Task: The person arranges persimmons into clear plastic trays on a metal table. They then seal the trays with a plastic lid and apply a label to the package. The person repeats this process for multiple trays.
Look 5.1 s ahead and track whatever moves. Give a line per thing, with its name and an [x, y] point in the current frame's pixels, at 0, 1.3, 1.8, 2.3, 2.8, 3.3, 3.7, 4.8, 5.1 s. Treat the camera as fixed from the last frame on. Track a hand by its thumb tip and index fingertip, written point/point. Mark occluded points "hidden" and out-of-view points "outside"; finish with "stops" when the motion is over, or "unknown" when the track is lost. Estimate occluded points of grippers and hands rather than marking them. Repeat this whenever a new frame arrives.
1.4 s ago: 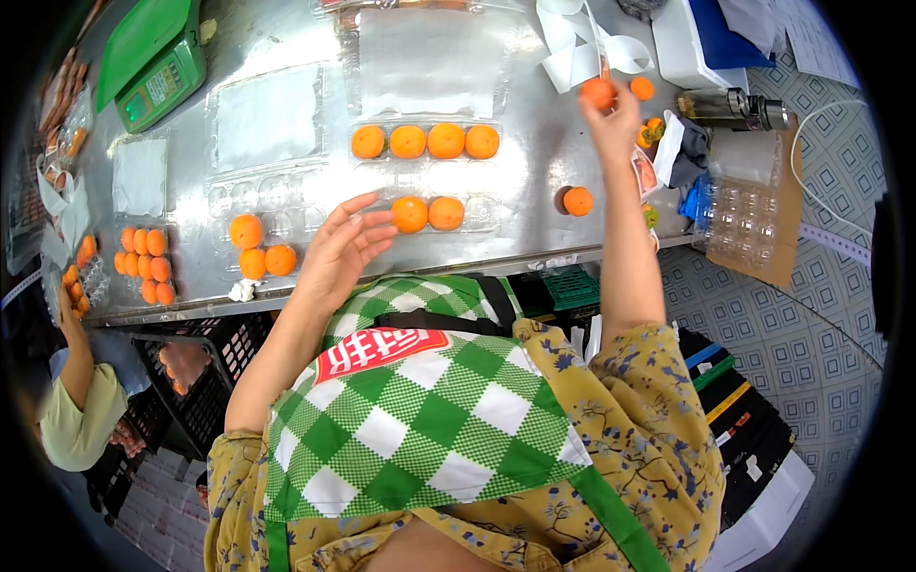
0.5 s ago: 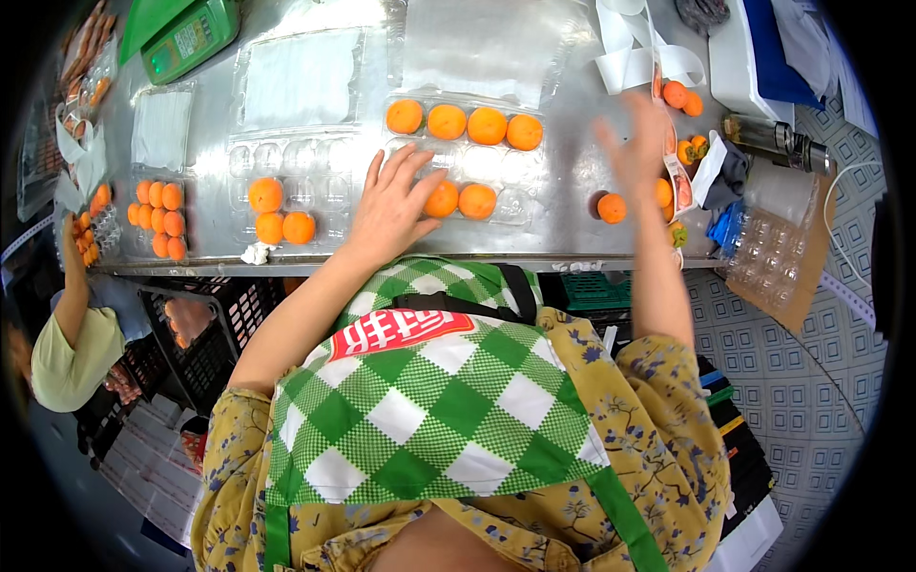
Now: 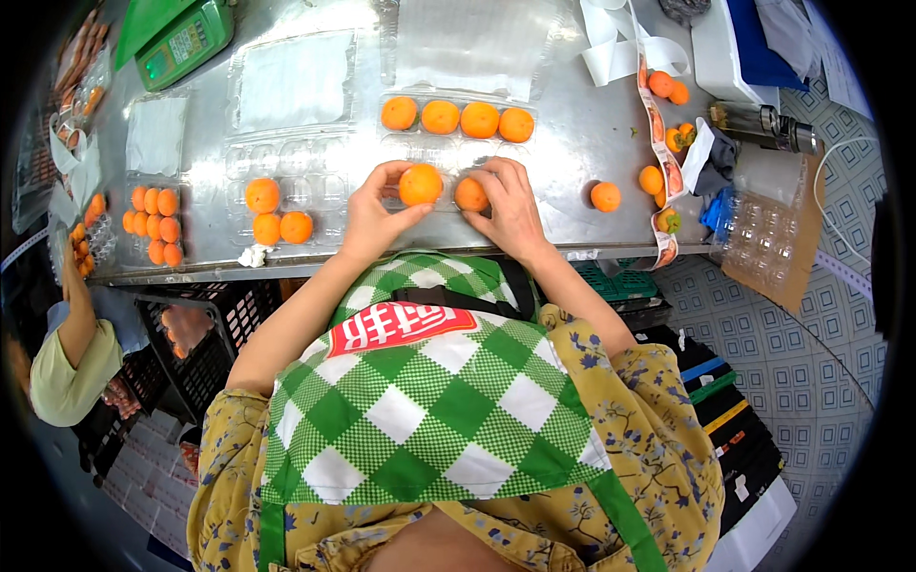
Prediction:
large orange persimmon: [419, 184] [408, 198] [411, 199] [434, 213] [426, 209] [417, 206] [435, 207] [407, 202] [417, 198]
left hand: [429, 209]/[412, 169] [412, 219]/[405, 163] [418, 228]/[406, 166] [436, 244]/[432, 189] [412, 218]/[429, 186] [382, 185]/[446, 208] [394, 185]/[444, 205] [415, 233]/[392, 166] [418, 230]/[407, 174]
right hand: [473, 212]/[477, 175] [482, 227]/[470, 176] [475, 213]/[475, 172] [447, 224]/[459, 191] [486, 178]/[471, 200] [446, 211]/[411, 175] [461, 180]/[416, 175] [427, 223]/[421, 179] [421, 227]/[424, 176]

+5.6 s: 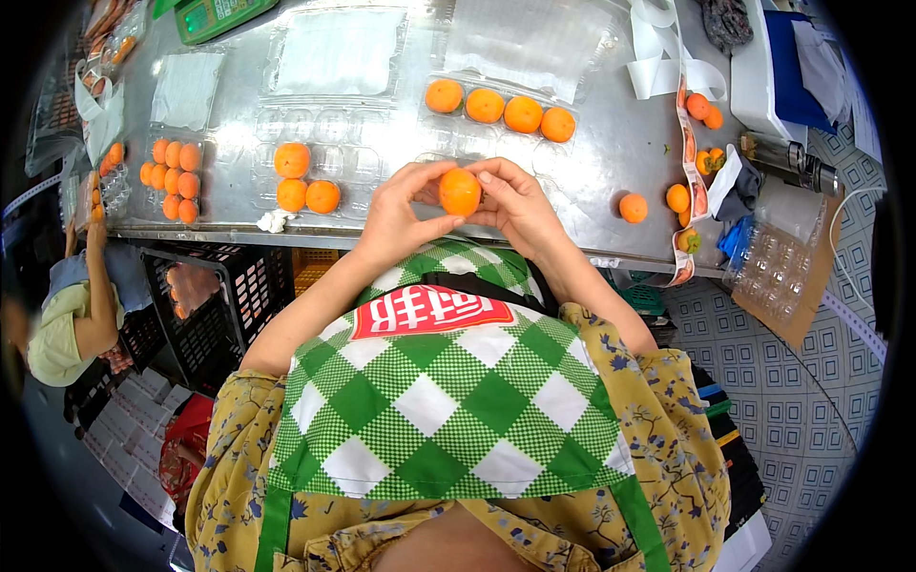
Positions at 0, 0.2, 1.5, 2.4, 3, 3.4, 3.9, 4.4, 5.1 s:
large orange persimmon: [459, 192] [457, 190] [463, 189] [430, 168] [430, 168] [430, 168] [430, 168] [430, 168] [423, 177]
orange persimmon: [513, 183] [513, 183] [506, 185] [496, 195] [464, 207] [417, 206] [352, 206] stops
left hand: [457, 220]/[454, 167] [455, 215]/[453, 168] [458, 215]/[460, 167] [480, 221]/[478, 171] [463, 230]/[462, 180] [429, 225]/[421, 180] [350, 219]/[347, 186] [349, 222]/[346, 183] [417, 182]/[422, 152]
right hand: [478, 180]/[469, 172] [523, 164]/[523, 169] [501, 177]/[500, 163] [482, 221]/[495, 171] [478, 193]/[476, 182] [464, 198]/[461, 188] [474, 200]/[482, 158] [431, 194]/[441, 151] [450, 210]/[463, 155]

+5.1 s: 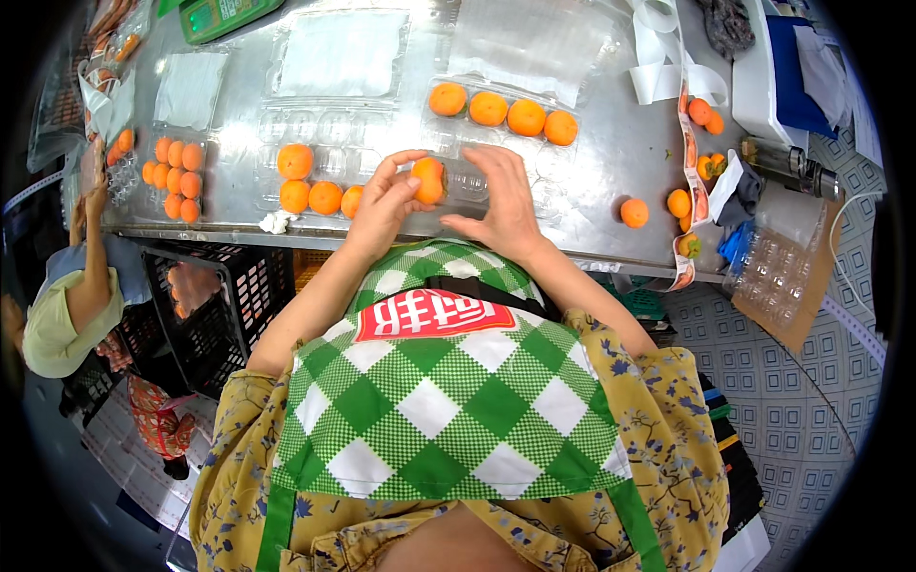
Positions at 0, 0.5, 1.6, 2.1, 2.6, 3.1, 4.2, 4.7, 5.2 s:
large orange persimmon: [426, 180] [422, 176] [442, 173] [439, 173] [439, 173] [439, 173] [535, 203] [545, 206] [545, 206]
orange persimmon: [634, 212] [634, 212] [590, 199] [502, 202] [524, 208] [549, 198] [630, 243] stops
partly filled clear clamshell tray: [507, 114] [507, 114] [507, 114] [507, 114] [507, 114] [507, 114] [602, 162] [630, 136] [633, 134]
left hand: [420, 185]/[426, 155] [427, 200]/[422, 155] [431, 190]/[427, 155] [475, 180]/[515, 186] [488, 178]/[498, 177] [413, 168]/[397, 137] [535, 213]/[530, 173] [301, 227]/[300, 214] [247, 308]/[231, 309]
right hand: [453, 213]/[467, 158] [513, 205]/[527, 175] [607, 203]/[582, 179] [517, 229]/[532, 187] [509, 223]/[520, 186] [542, 206]/[559, 177] [658, 153]/[660, 149] [671, 131]/[683, 123] [674, 113]/[683, 96]

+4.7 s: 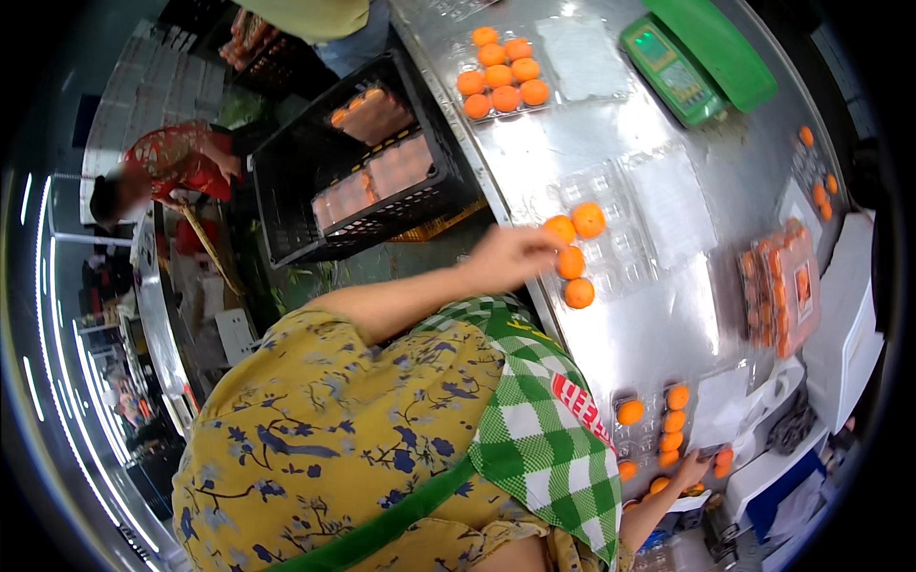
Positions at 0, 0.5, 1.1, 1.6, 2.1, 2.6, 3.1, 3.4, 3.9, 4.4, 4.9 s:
partly filled clear clamshell tray: [677, 426] [691, 435] [689, 431] [689, 431] [689, 431] [689, 431] [678, 436] [674, 452] [684, 452] stops
clear clamshell tray full of persimmons: [372, 114] [372, 114] [389, 127] [306, 112] [640, 361] [654, 379] [656, 347] [651, 352] [664, 347] [651, 353] [670, 335]
left hand: [552, 262]/[557, 252] [367, 184]/[355, 165] [381, 140]/[380, 120] [302, 140]/[289, 113] [609, 362]/[637, 367] [619, 362]/[639, 380] [648, 322]/[660, 299] [662, 309]/[660, 304] [685, 303]/[678, 285] [635, 318]/[637, 316] [634, 330]/[639, 322]
right hand: [697, 451]/[706, 453] [721, 451]/[733, 449] [719, 383]/[725, 380] [605, 256]/[607, 241] [711, 384]/[686, 353] [684, 417]/[679, 393] [656, 393]/[665, 388] [652, 409]/[662, 403] [629, 388]/[672, 369] [674, 378]/[662, 366] [678, 348]/[719, 340]

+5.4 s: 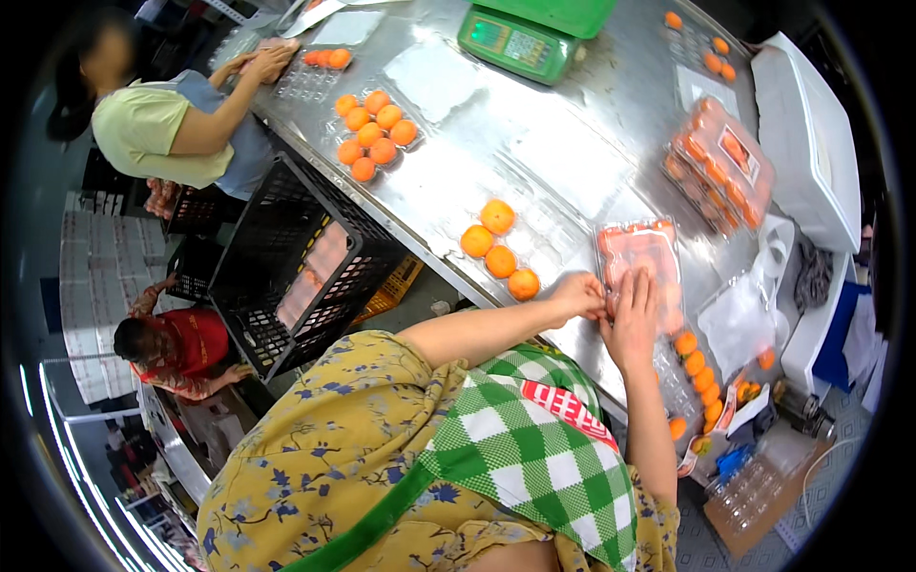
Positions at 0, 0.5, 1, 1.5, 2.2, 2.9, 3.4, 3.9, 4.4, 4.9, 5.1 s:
left hand: [603, 300]/[601, 296] [609, 308]/[603, 301] [608, 308]/[603, 308] [601, 299]/[603, 291] [598, 262]/[593, 270] [570, 307]/[569, 317] [568, 306]/[564, 310] [573, 302]/[590, 276] [565, 300]/[591, 279] [570, 296]/[586, 270] [572, 298]/[586, 272]
right hand: [608, 316]/[632, 274] [612, 310]/[628, 271] [608, 310]/[627, 261] [601, 299]/[607, 262] [676, 274]/[673, 244] [735, 217]/[740, 209] [724, 251]/[730, 235] [635, 338]/[652, 327] [631, 347]/[656, 335] [669, 321]/[687, 310] [688, 303]/[701, 295]

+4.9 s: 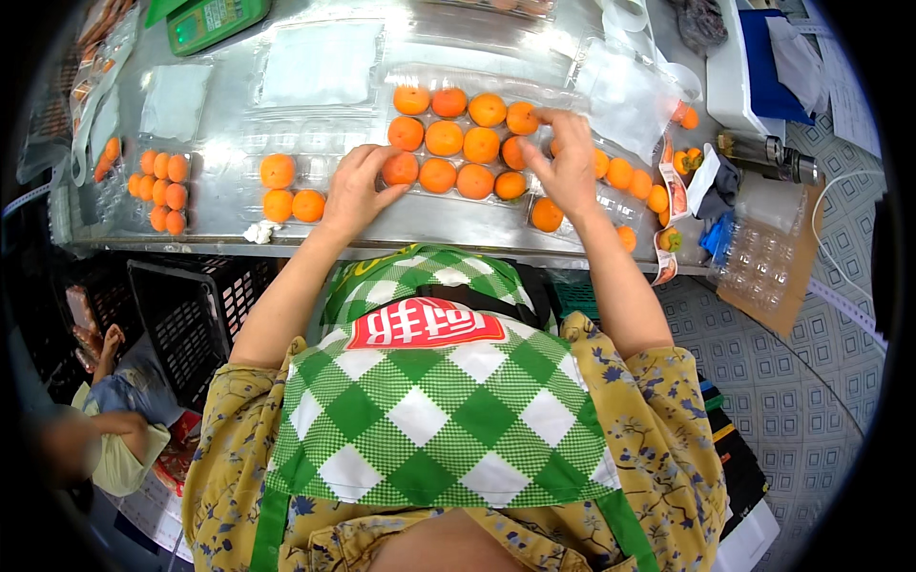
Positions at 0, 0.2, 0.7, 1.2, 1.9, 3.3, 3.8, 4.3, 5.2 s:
yellow-orange persimmon: [444, 137] [444, 137] [444, 137] [444, 137] [444, 137] [444, 137] [444, 137] [444, 137] [461, 123]
left hand: [402, 186]/[397, 151] [405, 186]/[398, 153] [401, 184]/[400, 153] [360, 145]/[361, 126] [418, 194]/[435, 159] [415, 75]/[443, 63] [409, 83]/[430, 68] [412, 76]/[433, 59] [413, 61]/[427, 32]
right hand: [523, 143]/[538, 119] [532, 111]/[544, 94] [595, 48]/[614, 41] [622, 72]/[573, 63] [497, 230]/[493, 237] [461, 123]/[460, 103] [456, 122]/[445, 88] [456, 112]/[457, 82] [471, 132]/[462, 116]

